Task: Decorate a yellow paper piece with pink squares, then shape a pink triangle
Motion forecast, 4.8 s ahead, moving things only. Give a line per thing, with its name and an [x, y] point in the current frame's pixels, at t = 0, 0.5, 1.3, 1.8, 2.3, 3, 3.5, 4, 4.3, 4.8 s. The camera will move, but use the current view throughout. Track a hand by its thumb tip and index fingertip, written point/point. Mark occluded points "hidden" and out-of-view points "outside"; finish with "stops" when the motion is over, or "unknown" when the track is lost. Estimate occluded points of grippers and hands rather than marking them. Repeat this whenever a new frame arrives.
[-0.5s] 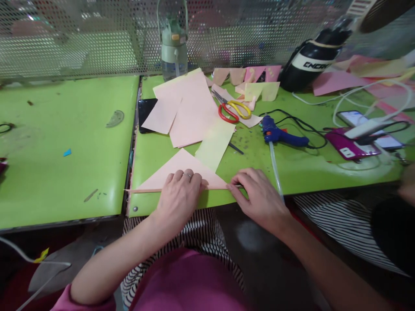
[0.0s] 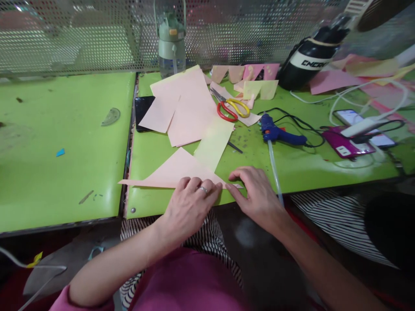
pink paper triangle: [181, 170] [181, 170] [183, 168] [181, 169] [180, 169] [187, 162] [190, 163] [190, 164] [184, 163] [179, 166]
left hand: [211, 197]/[220, 183] [219, 211]/[218, 185] [209, 233]/[199, 182] [213, 233]/[202, 184] [177, 231]/[149, 178] [181, 219]/[161, 179] [194, 225]/[180, 181] [168, 197]/[176, 180] [157, 193]/[169, 181] [161, 186]/[165, 180]
right hand: [228, 182]/[229, 179] [221, 211]/[219, 185] [206, 210]/[211, 185] [221, 210]/[232, 181] [203, 206]/[205, 182] [176, 219]/[186, 178] [186, 215]/[191, 174] [236, 168]/[238, 146] [224, 162]/[222, 162] [221, 167]/[223, 171]

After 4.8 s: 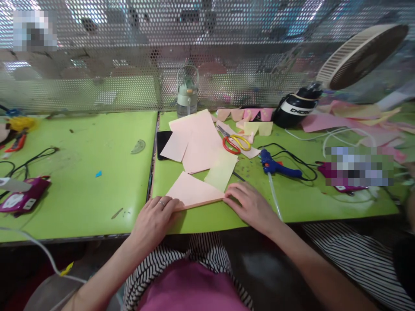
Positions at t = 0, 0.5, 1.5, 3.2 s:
red and yellow scissors: [232, 141] [232, 141] [232, 141] [244, 258]
left hand: [175, 209]/[178, 203] [180, 208]/[184, 195] [165, 188]/[167, 185] [160, 196]/[166, 194]
right hand: [226, 195]/[228, 199] [214, 221]/[215, 220] [285, 193]/[283, 189] [244, 266]/[239, 270]

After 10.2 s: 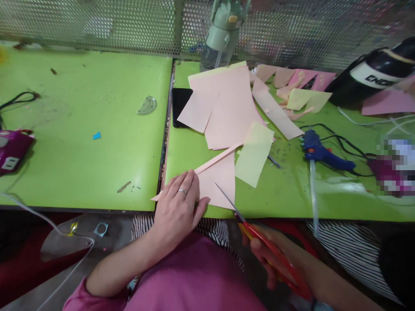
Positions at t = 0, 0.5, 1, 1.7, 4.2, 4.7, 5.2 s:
pink paper triangle: [216, 180] [216, 181] [220, 188] [220, 188] [223, 197] [213, 182] [214, 187]
red and yellow scissors: [248, 229] [247, 225] [247, 226] [247, 226] [264, 166] [268, 159] [268, 159]
left hand: [207, 196]/[198, 175] [207, 196]/[199, 176] [208, 202]/[203, 184] [208, 203]/[203, 184] [211, 213]/[205, 189] [214, 222]/[209, 185] [209, 214]/[212, 201]
right hand: [243, 236]/[245, 247] [246, 234]/[247, 248] [246, 237]/[244, 248] [247, 237]/[247, 248] [269, 174]/[271, 160] [224, 222]/[220, 192] [221, 215]/[215, 204]

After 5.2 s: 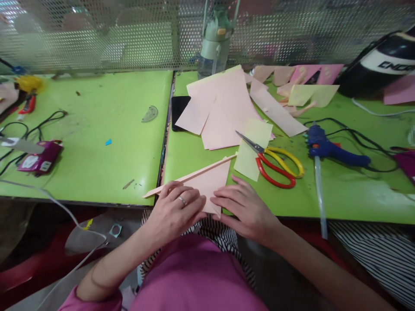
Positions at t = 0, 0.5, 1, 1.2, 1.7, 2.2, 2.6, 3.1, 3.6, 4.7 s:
pink paper triangle: [209, 184] [206, 184] [201, 182] [200, 181] [201, 184] [207, 183] [203, 185] stops
left hand: [204, 209]/[207, 198] [207, 220]/[204, 199] [211, 222]/[205, 193] [212, 219]/[206, 189] [201, 198]/[198, 184] [197, 196]/[204, 190] [195, 206]/[203, 194] [200, 209]/[203, 187] [203, 209]/[205, 187] [199, 214]/[202, 198]
right hand: [216, 210]/[210, 200] [215, 196]/[216, 195] [208, 182]/[213, 181] [208, 182]/[211, 179] [204, 179]/[210, 184] [214, 194]/[211, 198] [211, 199]/[205, 197] [211, 187]/[213, 186] [209, 184]/[212, 185] [209, 201]/[207, 191]

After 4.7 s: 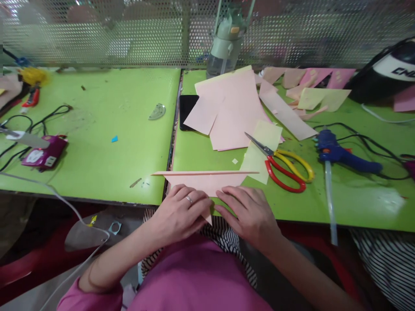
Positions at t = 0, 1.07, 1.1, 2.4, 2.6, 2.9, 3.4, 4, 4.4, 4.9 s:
left hand: [208, 216]/[211, 200] [199, 181]/[204, 179] [199, 182]/[205, 178] [202, 183]/[202, 183] [200, 182]/[200, 180] [204, 191]/[204, 187] [199, 198]/[206, 190] [200, 197]/[209, 189] [198, 202]/[207, 193] [209, 224]/[206, 194]

